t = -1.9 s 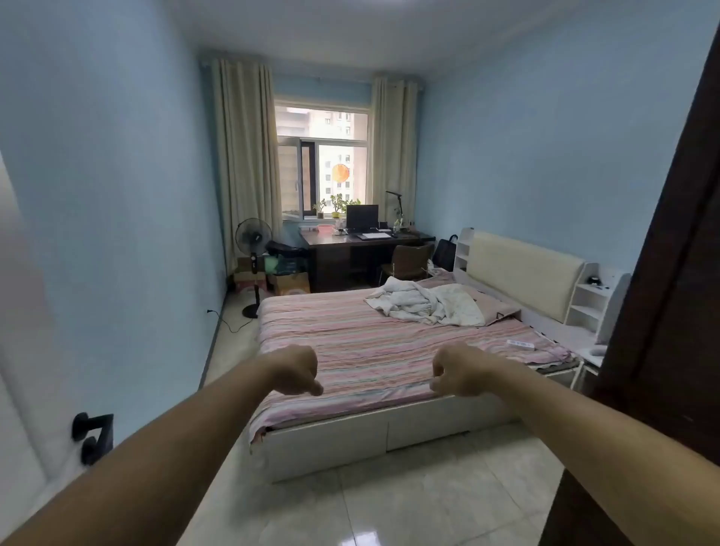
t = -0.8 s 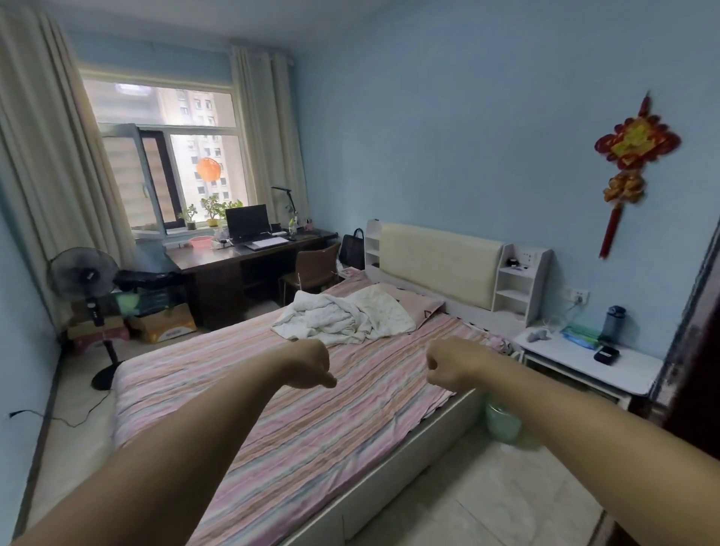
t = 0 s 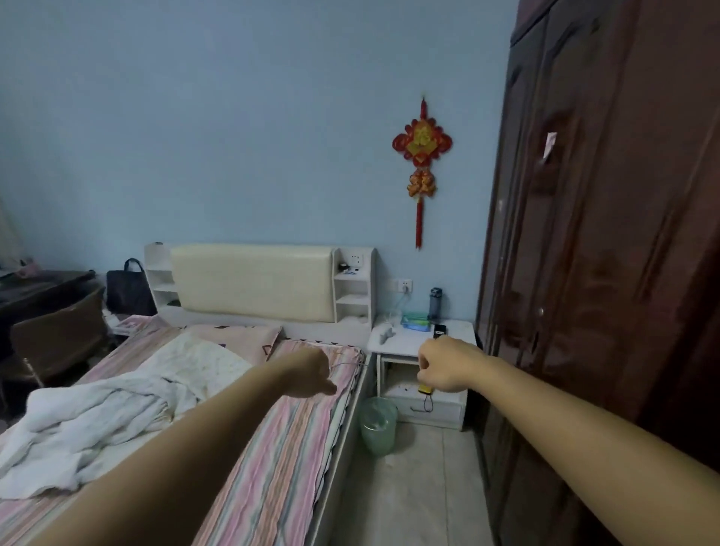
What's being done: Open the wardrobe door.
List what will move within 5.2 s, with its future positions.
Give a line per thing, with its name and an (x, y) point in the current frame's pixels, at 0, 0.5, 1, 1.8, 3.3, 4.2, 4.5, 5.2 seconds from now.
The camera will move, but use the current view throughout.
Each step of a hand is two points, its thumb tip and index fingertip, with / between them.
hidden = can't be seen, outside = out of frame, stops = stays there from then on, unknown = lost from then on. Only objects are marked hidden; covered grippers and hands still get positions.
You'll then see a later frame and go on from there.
plain brown wardrobe door: (669, 293) (669, 293) (669, 293) (669, 293) (575, 247) (531, 313) (534, 316) (487, 276)
left hand: (335, 387)/(321, 382) (395, 305)/(390, 301) (433, 278)/(426, 273) (508, 282)/(512, 283) (475, 324)/(481, 328) (405, 389)/(430, 397) (406, 405)/(439, 415) (489, 319)/(503, 322)
right hand: (426, 373)/(432, 376) (453, 303)/(456, 306) (471, 280)/(476, 283) (518, 274)/(524, 277) (474, 282)/(480, 287) (420, 369)/(443, 361) (418, 383)/(442, 374) (465, 311)/(488, 319)

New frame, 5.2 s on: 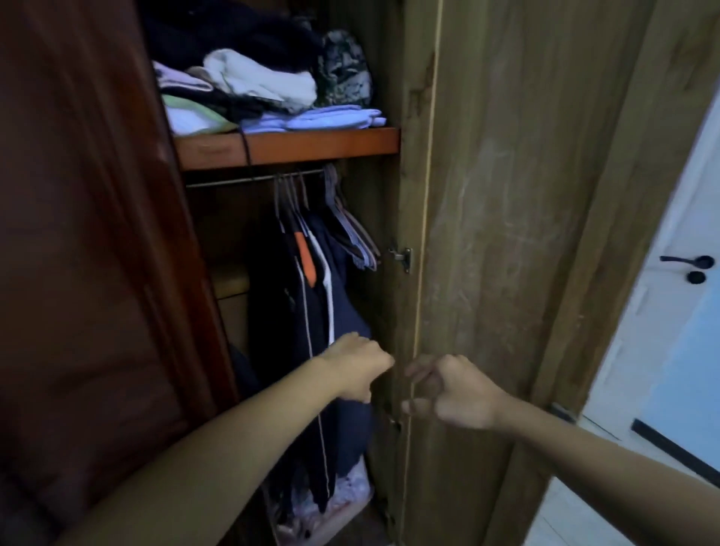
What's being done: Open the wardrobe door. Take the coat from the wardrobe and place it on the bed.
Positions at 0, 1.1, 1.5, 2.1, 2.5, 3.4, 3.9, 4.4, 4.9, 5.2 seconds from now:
brown wardrobe door with picture sticker: (90, 281) (48, 314) (10, 382) outside outside outside outside hidden hidden hidden
left hand: (368, 392)/(375, 370) (196, 314)/(192, 316) unknown
right hand: (402, 405)/(402, 372) (197, 416)/(235, 397) (149, 532)/(172, 492) outside outside (164, 394)/(169, 355) (272, 306)/(274, 289) (317, 254)/(326, 254) stops

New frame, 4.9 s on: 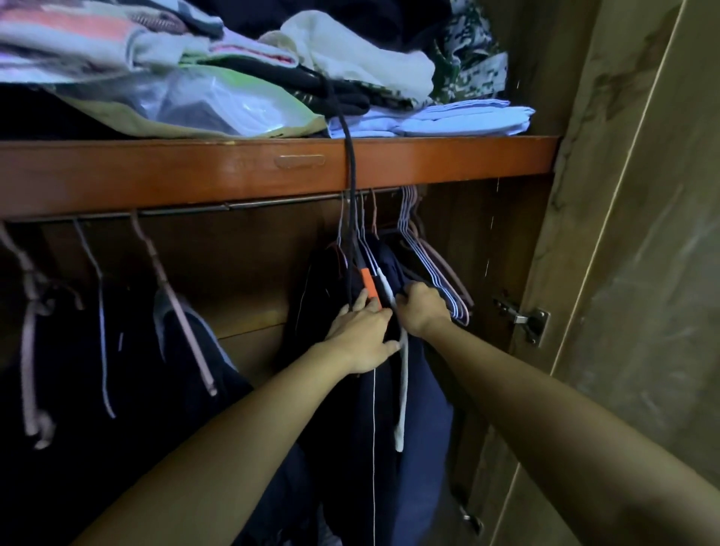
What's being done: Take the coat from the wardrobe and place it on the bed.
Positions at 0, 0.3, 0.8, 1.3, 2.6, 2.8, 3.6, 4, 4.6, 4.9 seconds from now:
navy and grey coat on hanger: (425, 433) (428, 425) (445, 410) (464, 416) hidden hidden hidden hidden hidden hidden
left hand: (398, 338)/(388, 307) (394, 339)/(393, 299) (395, 342)/(392, 299) (399, 314)/(383, 272) unknown
right hand: (399, 295)/(406, 303) (404, 299)/(408, 304) (433, 284)/(434, 263) (490, 348)/(486, 351) unknown

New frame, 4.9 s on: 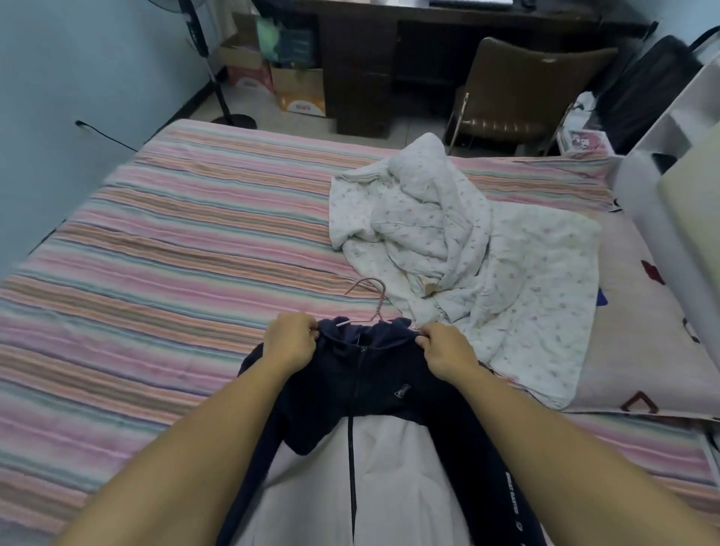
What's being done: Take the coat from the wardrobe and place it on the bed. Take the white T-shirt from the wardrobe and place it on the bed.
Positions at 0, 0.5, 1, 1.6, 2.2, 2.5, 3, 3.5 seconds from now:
navy and grey coat on hanger: (358, 439) (356, 408) (359, 405) (349, 383) stops
left hand: (311, 329)/(311, 339) (339, 348)/(336, 322) (335, 342)/(338, 321) outside/(34, 497) unknown
right hand: (421, 336)/(423, 346) (392, 340)/(402, 323) (378, 345)/(387, 331) outside/(21, 507) unknown

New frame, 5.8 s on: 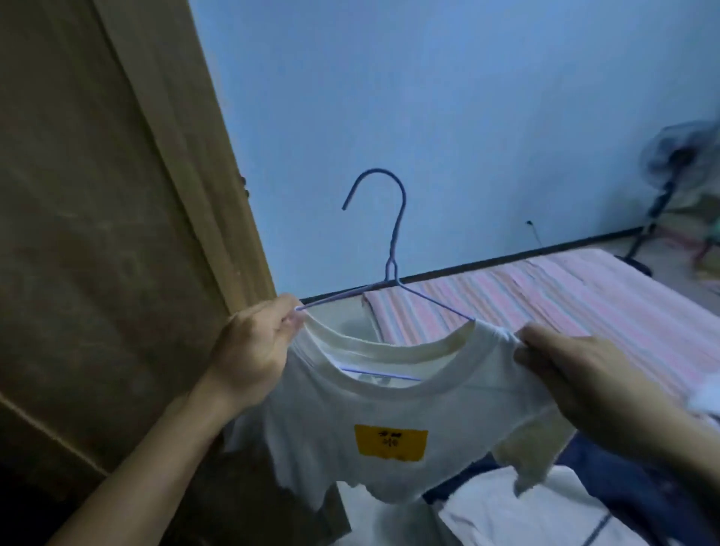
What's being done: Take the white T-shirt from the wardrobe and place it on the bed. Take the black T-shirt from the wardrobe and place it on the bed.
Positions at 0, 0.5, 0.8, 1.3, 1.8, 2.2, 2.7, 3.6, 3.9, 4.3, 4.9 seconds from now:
white T-shirt on hanger: (388, 433) (576, 539) outside outside (652, 543) outside (657, 526) (528, 465) hidden hidden hidden
left hand: (298, 309)/(288, 334) (501, 343)/(487, 354) (588, 387)/(568, 389) (637, 431)/(635, 434) (653, 452)/(654, 460) (627, 495)/(651, 487) (653, 467)/(662, 458) (421, 383)/(413, 363) (264, 423)/(258, 417) (34, 510)/(23, 490) outside
right hand: (511, 346)/(527, 357) outside outside outside outside outside (701, 493)/(707, 486) (432, 372)/(425, 350) (258, 408)/(255, 401) (62, 507)/(76, 494) outside

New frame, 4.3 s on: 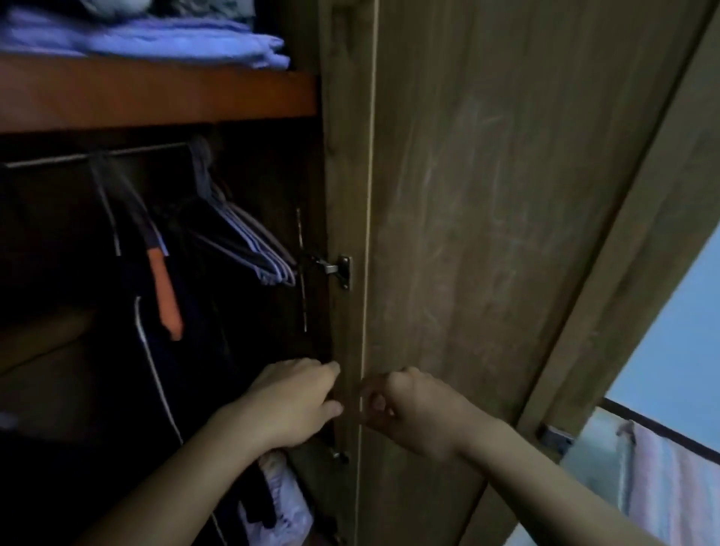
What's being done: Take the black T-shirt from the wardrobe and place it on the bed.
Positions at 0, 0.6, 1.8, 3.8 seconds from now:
black T-shirt on hanger: (214, 349) (214, 349) (220, 377) (249, 351)
left hand: (346, 400)/(343, 378) (194, 356)/(183, 326) (199, 338)/(193, 315) (161, 319)/(176, 325)
right hand: (360, 415)/(366, 411) (193, 316)/(199, 311) (198, 280)/(205, 281) (248, 247)/(248, 233)

